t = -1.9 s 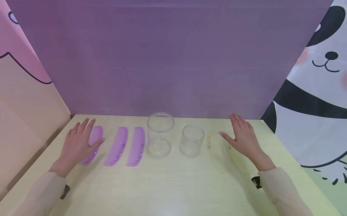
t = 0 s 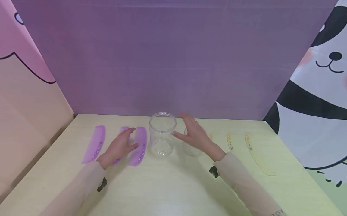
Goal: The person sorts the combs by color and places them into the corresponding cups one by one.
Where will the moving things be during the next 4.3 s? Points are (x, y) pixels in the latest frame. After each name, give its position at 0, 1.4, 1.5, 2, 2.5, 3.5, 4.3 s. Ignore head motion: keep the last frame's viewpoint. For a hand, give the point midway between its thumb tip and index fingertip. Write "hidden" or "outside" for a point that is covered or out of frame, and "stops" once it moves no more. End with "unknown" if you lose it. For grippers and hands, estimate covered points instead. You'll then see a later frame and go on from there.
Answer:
purple plastic comb: (140, 146) (140, 146) (140, 146) (140, 146) (139, 146) (137, 144) (134, 134)
left hand: (145, 135) (150, 136) (150, 136) (150, 136) (147, 134) (143, 132) (141, 122)
right hand: (182, 122) (176, 126) stops

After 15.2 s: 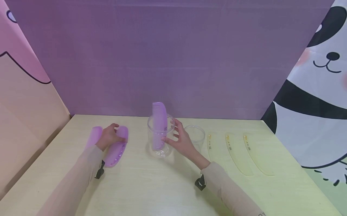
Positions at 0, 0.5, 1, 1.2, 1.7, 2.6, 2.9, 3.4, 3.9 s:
purple plastic comb: (118, 147) (117, 147) (118, 147) (118, 146) (118, 144) (119, 138) (119, 131) (121, 120) (125, 106)
left hand: (131, 132) (130, 131) (128, 129) (128, 129) (130, 127) (129, 119) (128, 114) (130, 104) (136, 92)

